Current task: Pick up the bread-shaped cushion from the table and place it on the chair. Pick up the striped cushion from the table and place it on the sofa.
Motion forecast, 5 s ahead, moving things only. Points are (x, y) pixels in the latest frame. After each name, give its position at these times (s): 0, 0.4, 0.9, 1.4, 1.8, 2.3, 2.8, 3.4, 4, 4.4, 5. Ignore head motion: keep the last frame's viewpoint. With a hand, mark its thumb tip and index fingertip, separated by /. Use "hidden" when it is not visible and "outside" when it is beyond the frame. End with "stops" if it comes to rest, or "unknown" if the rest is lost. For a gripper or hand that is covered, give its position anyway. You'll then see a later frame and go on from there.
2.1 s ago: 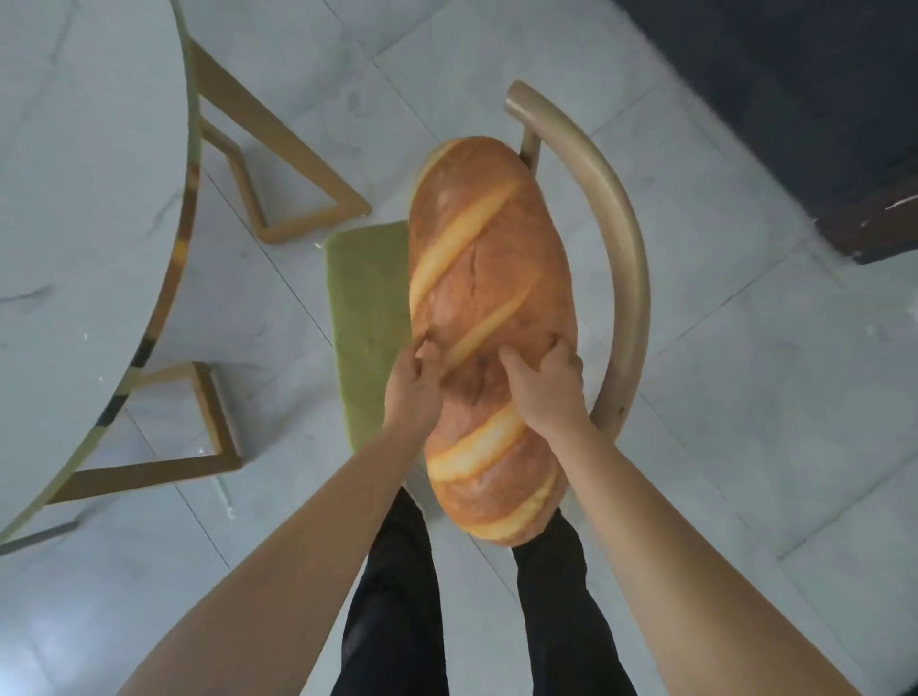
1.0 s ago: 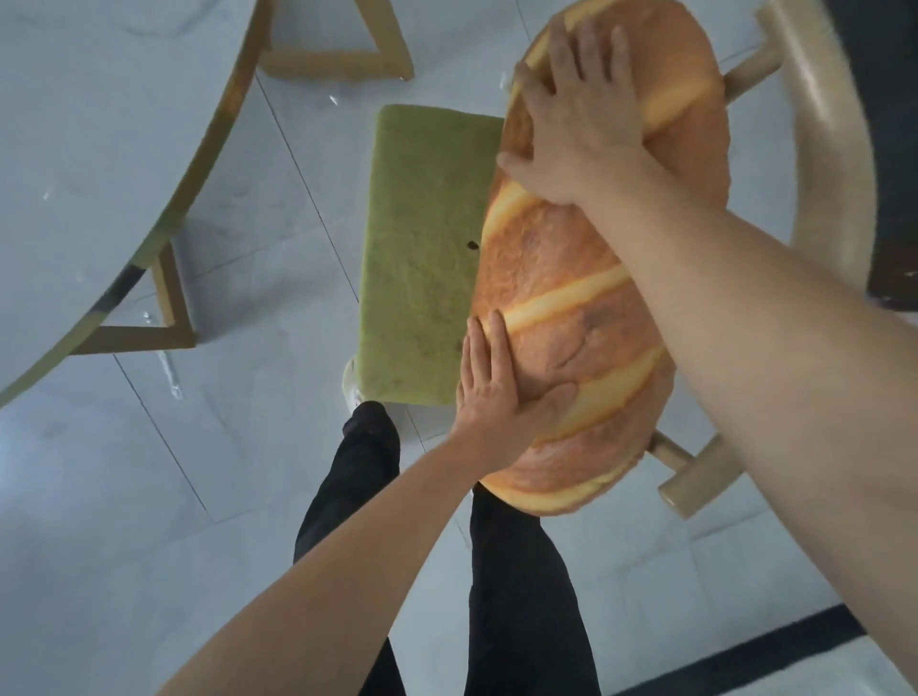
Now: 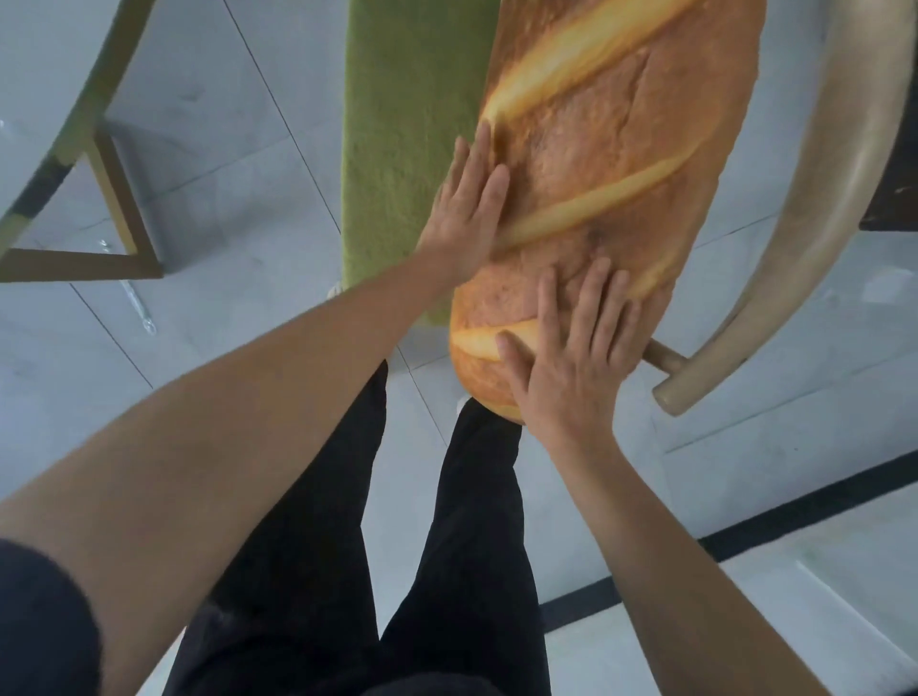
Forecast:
bread-shaped cushion: (605, 165) (604, 175) (594, 166) (559, 194) stops
left hand: (500, 169)/(482, 129) (512, 216)/(494, 167) (447, 331)/(457, 329) outside outside outside outside outside outside outside outside
right hand: (509, 329)/(564, 269) (496, 346)/(569, 281) (512, 358)/(567, 285) unknown

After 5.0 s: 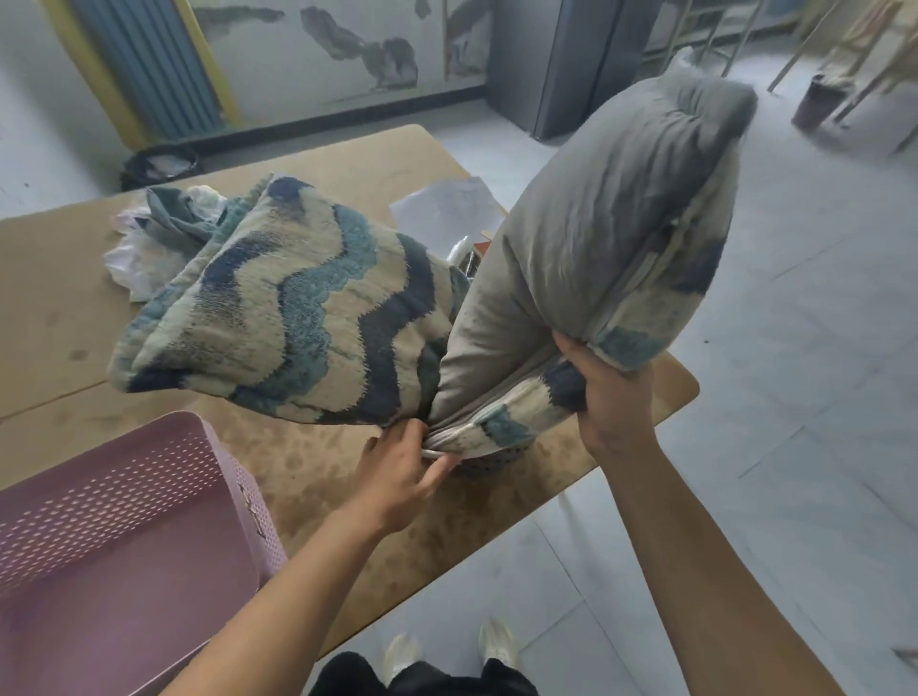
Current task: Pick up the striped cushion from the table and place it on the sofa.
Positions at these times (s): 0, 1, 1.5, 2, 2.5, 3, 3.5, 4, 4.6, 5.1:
zigzag striped cushion with grey back: (602, 258) (686, 314) (718, 182) outside outside hidden hidden hidden hidden hidden
dark perforated basket with white rim: (485, 458) (489, 462) (499, 440) (489, 449) (443, 449) hidden hidden hidden hidden hidden
left hand: (457, 450)/(428, 450) (484, 459)/(439, 442) (479, 446)/(446, 444) (456, 433)/(457, 422) (703, 440)/(723, 402) unknown
right hand: (552, 336)/(585, 313) (648, 334)/(668, 325) (676, 225)/(677, 204) (870, 255)/(876, 212) outside unknown

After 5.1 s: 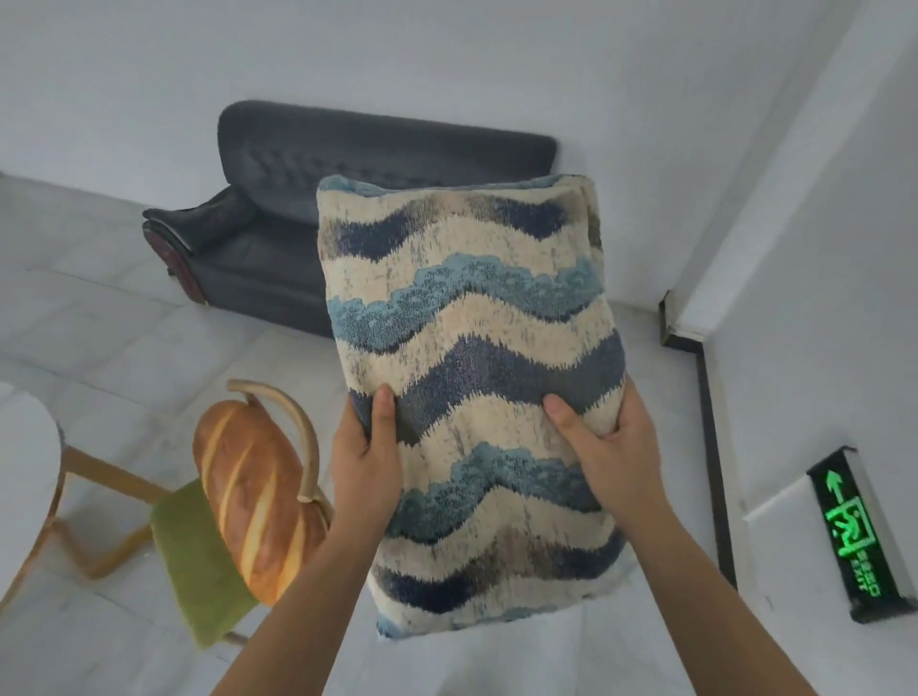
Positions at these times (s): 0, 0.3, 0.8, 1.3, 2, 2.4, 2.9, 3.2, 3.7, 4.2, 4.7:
zigzag striped cushion with grey back: (480, 399) (505, 274) (414, 197) (377, 169) (398, 177) (399, 210) (410, 231) (409, 232) (413, 235) stops
left hand: (386, 389)/(402, 386) (444, 248)/(455, 259) (368, 176)/(376, 183) (333, 154)/(326, 160) (379, 175)/(381, 164) (381, 198)/(387, 192) (388, 227)/(390, 218) (386, 231)/(390, 222) (391, 230)/(390, 222) (383, 223)/(383, 209) (382, 237)/(376, 226)
right hand: (549, 402)/(573, 371) (556, 262)/(582, 240) (449, 179)/(464, 160) (391, 147)/(400, 138) (400, 170)/(408, 165) (417, 202)/(418, 197) (416, 240)/(432, 229) (412, 225)/(425, 221) (441, 233)/(453, 223) (438, 233)/(450, 226) (403, 259)/(402, 247)

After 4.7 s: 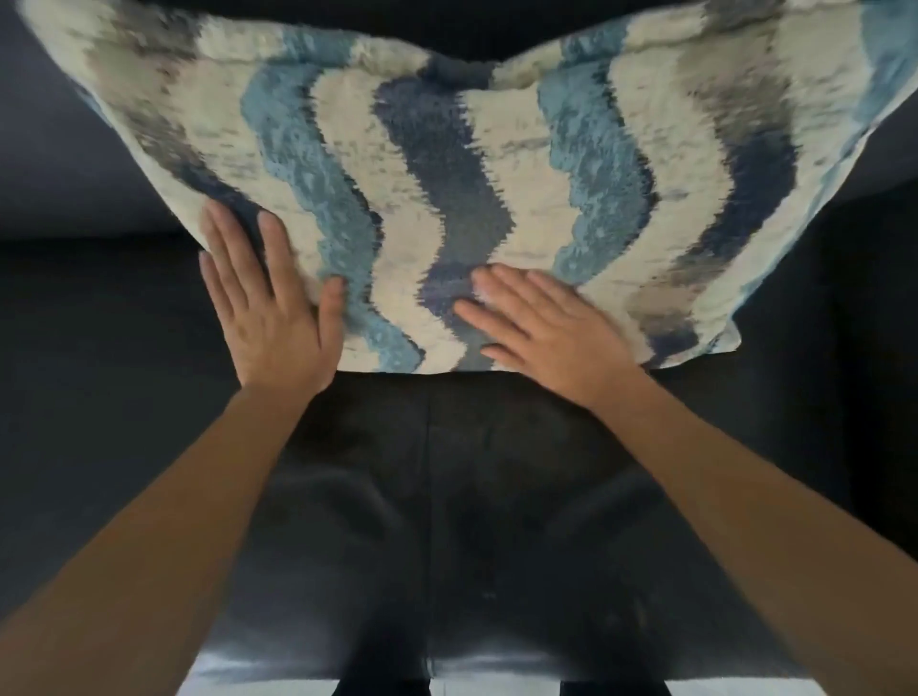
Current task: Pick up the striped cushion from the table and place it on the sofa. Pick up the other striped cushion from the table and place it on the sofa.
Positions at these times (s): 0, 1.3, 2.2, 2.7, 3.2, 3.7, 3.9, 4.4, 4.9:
zigzag striped cushion with grey back: (480, 201) (645, 236) (645, 236) hidden hidden hidden hidden hidden hidden

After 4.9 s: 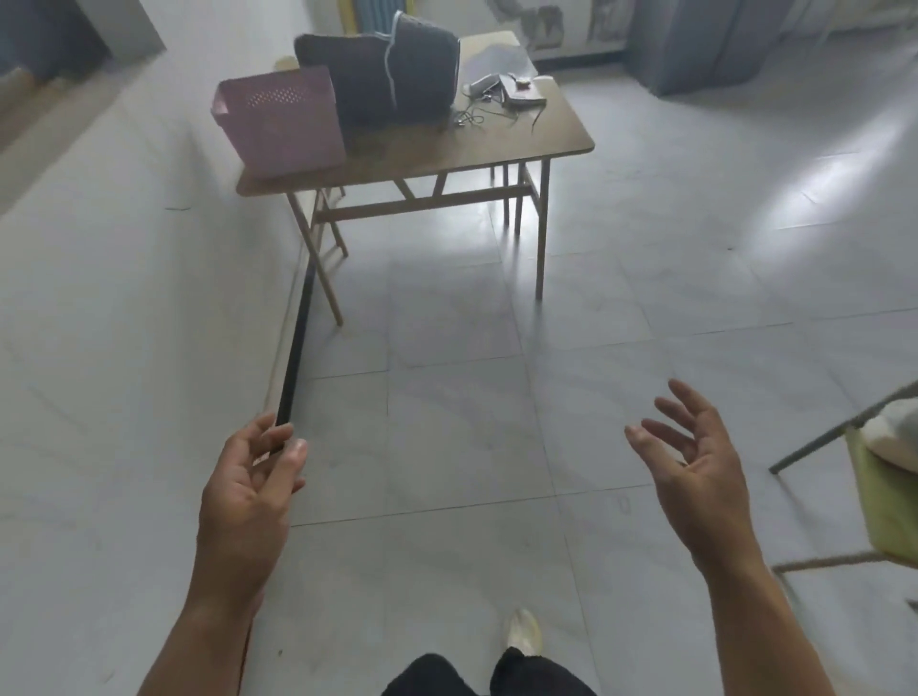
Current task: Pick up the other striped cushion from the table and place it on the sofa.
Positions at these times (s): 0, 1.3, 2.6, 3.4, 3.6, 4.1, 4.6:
zigzag striped cushion with grey back: (351, 75) (351, 75) (346, 27) outside outside outside outside
dark perforated basket with white rim: (425, 69) (425, 69) (425, 60) (423, 64) (422, 62) outside outside
left hand: (292, 442)/(275, 411) (360, 22)/(352, 21) (374, 25)/(371, 29) outside outside outside outside
right hand: (632, 430)/(668, 379) (456, 27)/(461, 20) (426, 55)/(445, 52) (430, 84)/(443, 85) (421, 79)/(434, 90) outside outside

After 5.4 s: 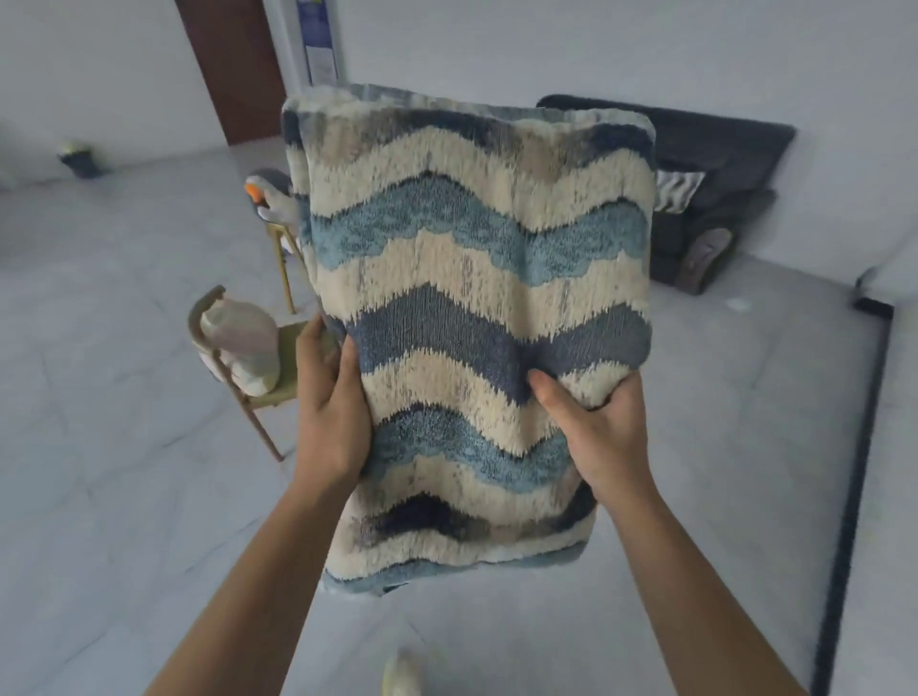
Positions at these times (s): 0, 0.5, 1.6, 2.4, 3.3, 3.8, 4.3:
zigzag striped cushion with grey back: (473, 337) (690, 167) (760, 112) (680, 101) (607, 89) (586, 105) (577, 125)
left hand: (347, 342)/(339, 312) (609, 166)/(606, 162) (725, 101)/(724, 106) (677, 83)/(659, 98) (593, 85)/(578, 83) (585, 96)/(579, 99) (574, 118)/(571, 115)
right hand: (527, 373)/(569, 336) (710, 193)/(755, 191) (781, 104)/(802, 106) (691, 101)/(699, 97) (613, 87)/(616, 84) (585, 104)/(589, 105) (595, 131)/(596, 132)

